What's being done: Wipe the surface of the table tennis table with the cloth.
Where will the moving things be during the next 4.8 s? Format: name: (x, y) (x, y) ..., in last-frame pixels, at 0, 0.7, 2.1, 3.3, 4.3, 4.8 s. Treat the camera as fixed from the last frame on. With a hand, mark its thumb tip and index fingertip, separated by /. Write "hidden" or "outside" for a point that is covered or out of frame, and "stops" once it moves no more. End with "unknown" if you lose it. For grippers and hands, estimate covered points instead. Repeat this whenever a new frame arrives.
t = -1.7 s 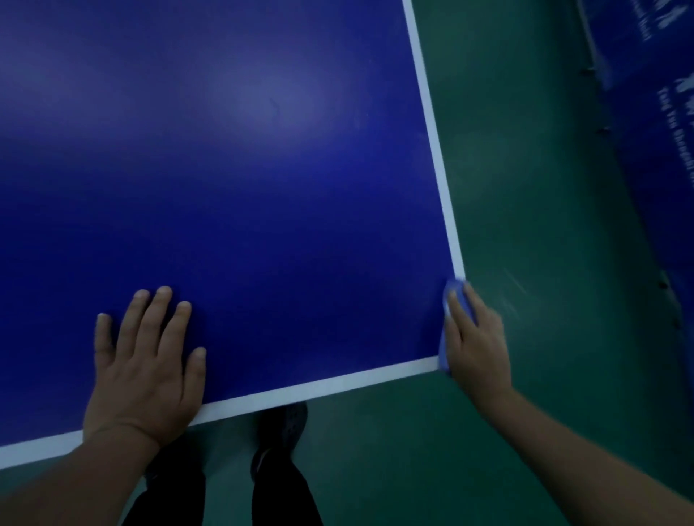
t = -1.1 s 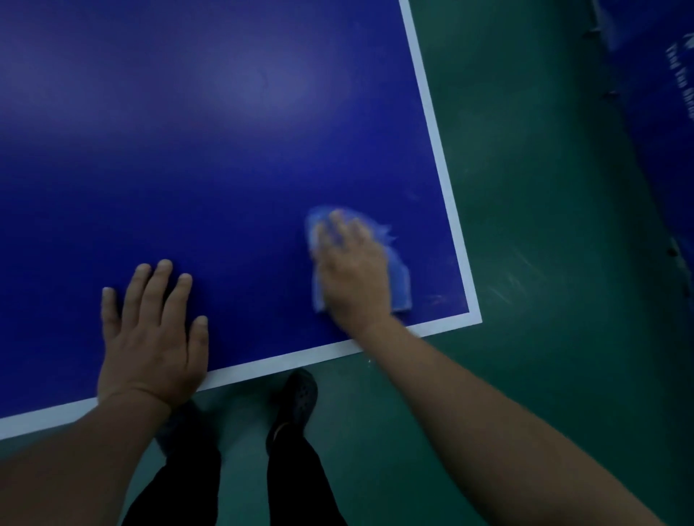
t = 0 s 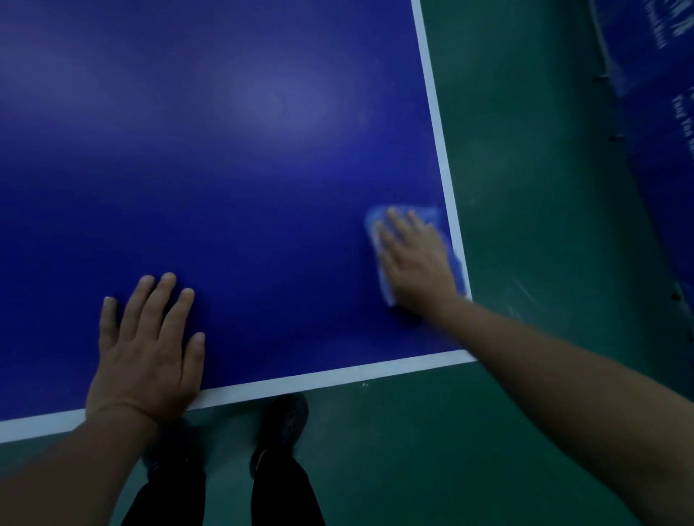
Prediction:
blue cloth: (414, 256) (449, 301) (316, 307) (196, 314) (448, 324) (393, 280)
left hand: (196, 332)/(180, 294) (196, 331)/(180, 293) (111, 356)/(102, 308) (25, 350)/(20, 318) (323, 320)/(294, 294) (324, 318)/(294, 292)
right hand: (385, 252)/(381, 223) (439, 293)/(447, 267) (281, 312)/(273, 277) (181, 350)/(146, 339) (425, 345)/(403, 320) (365, 302)/(342, 276)

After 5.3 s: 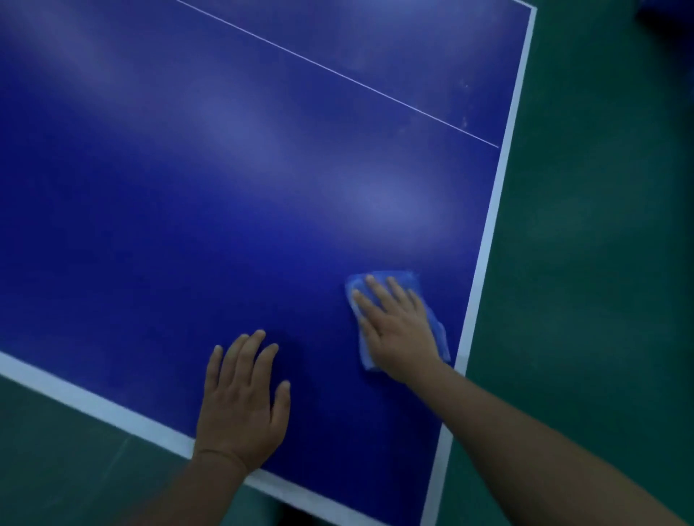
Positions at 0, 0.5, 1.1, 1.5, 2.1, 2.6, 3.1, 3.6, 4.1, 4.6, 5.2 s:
blue cloth: (396, 320) (312, 264) (383, 266) (461, 264) (428, 312) (437, 247) (346, 211) (458, 169) (475, 176) (415, 188) (481, 136)
left hand: (284, 380)/(269, 354) (280, 321)/(262, 301) (285, 321)/(268, 302) (284, 320)/(267, 300) (286, 323)/(271, 300) (339, 267)/(309, 254) (338, 259)/(303, 254) (342, 257)/(309, 251) (343, 260)/(311, 246) (349, 256)/(320, 244) (374, 214)/(344, 209)
right hand: (365, 317)/(360, 293) (279, 264)/(277, 237) (359, 266)/(353, 237) (437, 258)/(436, 238) (399, 316)/(388, 291) (417, 248)/(403, 231) (322, 219)/(306, 200) (440, 161)/(444, 141) (454, 167)/(454, 151) (393, 185)/(383, 169) (466, 125)/(471, 111)

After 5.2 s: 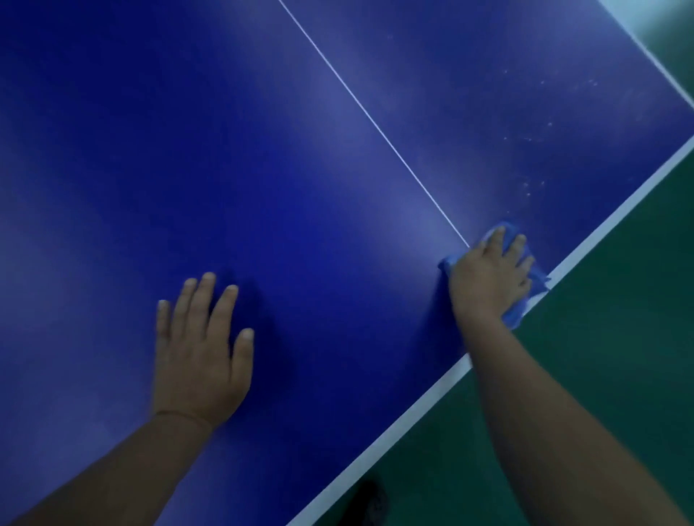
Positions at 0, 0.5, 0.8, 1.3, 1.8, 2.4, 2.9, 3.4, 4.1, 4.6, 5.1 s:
blue cloth: (497, 274) (533, 273) (485, 297) (494, 285) (470, 228) (569, 199) (561, 171) (419, 177) (541, 107) (557, 116) (505, 154)
left hand: (242, 325)/(224, 290) (312, 306)/(290, 276) (312, 306)/(290, 275) (313, 306)/(291, 276) (336, 308)/(296, 283) (442, 295)/(402, 276) (440, 295)/(401, 277) (437, 295)/(402, 277) (437, 298)/(401, 279) (437, 296)/(399, 279) (444, 293)/(402, 273)
right hand: (482, 251)/(504, 233) (522, 251)/(535, 232) (459, 289)/(453, 261) (464, 279)/(461, 252) (449, 235)/(429, 207) (550, 196)/(536, 173) (544, 170)/(532, 145) (409, 196)/(378, 188) (528, 91)/(530, 72) (539, 99)/(541, 79) (479, 158)/(466, 134)

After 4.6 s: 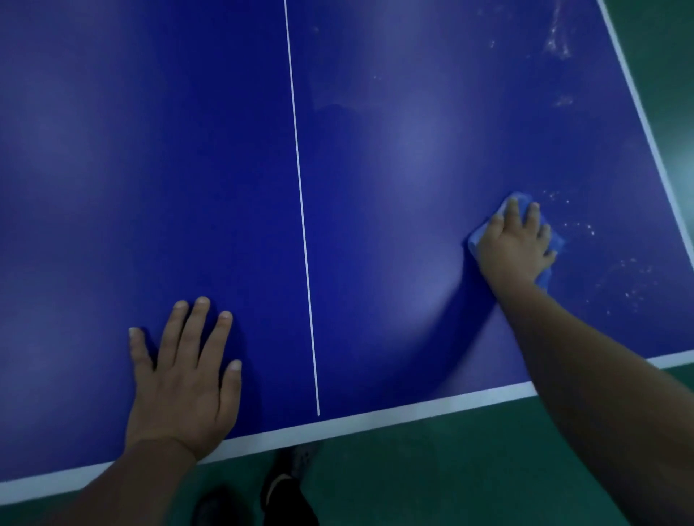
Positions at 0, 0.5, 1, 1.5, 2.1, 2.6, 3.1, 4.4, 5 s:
blue cloth: (516, 242) (424, 250) (528, 344) (424, 295) (310, 106) (314, 55) (290, 63) outside outside
left hand: (232, 358)/(217, 316) (230, 358)/(217, 312) (230, 361)/(221, 312) (229, 358)/(216, 312) (236, 176)/(212, 157) (241, 90)/(214, 77) (242, 96)/(218, 85) (247, 101)/(219, 91) (246, 98)/(220, 91)
right hand: (500, 213)/(518, 195) (389, 239)/(393, 208) (510, 322)/(524, 296) (386, 289)/(386, 258) (273, 106)/(257, 79) (281, 59)/(262, 35) (266, 76)/(243, 59) outside outside

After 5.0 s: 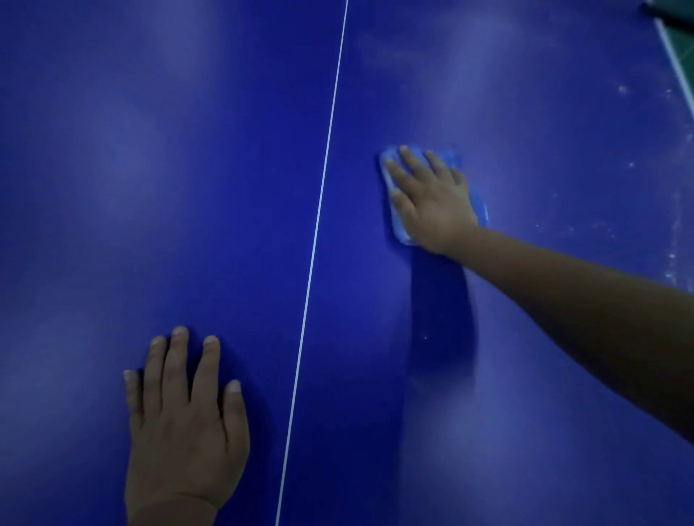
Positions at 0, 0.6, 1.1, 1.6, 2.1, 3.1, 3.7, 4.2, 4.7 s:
blue cloth: (430, 196) (439, 256) (471, 230) (471, 383) (413, 457) (426, 455) outside outside outside
left hand: (230, 380)/(206, 341) (232, 380)/(207, 341) (229, 382)/(204, 342) (230, 382)/(204, 341) (226, 387)/(203, 338) outside/(206, 503) outside/(204, 504) outside/(198, 516) outside
right hand: (398, 190)/(395, 160) (410, 269)/(391, 246) (439, 231)/(423, 201) (436, 404)/(408, 368) (384, 502)/(348, 466) (384, 468)/(356, 422) outside outside outside

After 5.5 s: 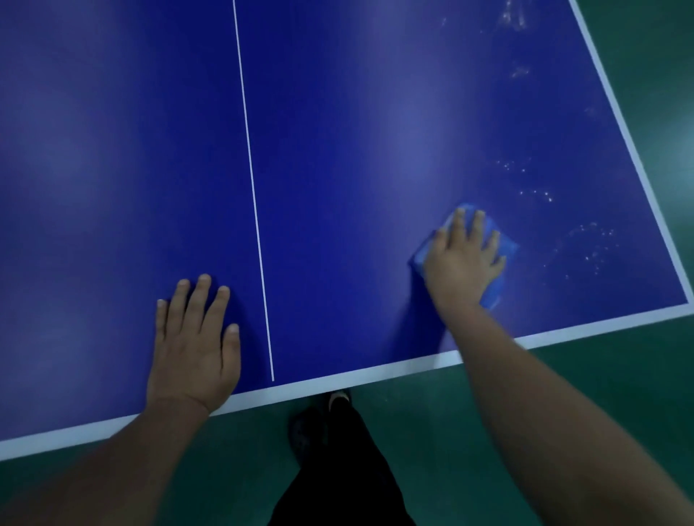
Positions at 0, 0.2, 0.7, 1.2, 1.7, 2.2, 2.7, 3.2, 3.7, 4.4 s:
blue cloth: (466, 258) (354, 330) (398, 307) (501, 289) (650, 244) (640, 206) (649, 212) (635, 274) (617, 277) (577, 283)
left hand: (230, 323)/(218, 292) (228, 324)/(216, 292) (233, 323)/(217, 289) (279, 324)/(250, 292) (504, 304)/(471, 273) (500, 305)/(466, 279) (501, 305)/(467, 279) (516, 303)/(482, 272) (414, 320)/(384, 290) (495, 286)/(459, 255)
right hand: (442, 230)/(460, 210) (316, 339)/(309, 305) (362, 297)/(368, 266) (477, 270)/(486, 243) (639, 223)/(647, 205) (618, 198)/(617, 178) (631, 204)/(626, 183) (612, 255)/(623, 234) (597, 262)/(601, 238) (548, 277)/(537, 252)

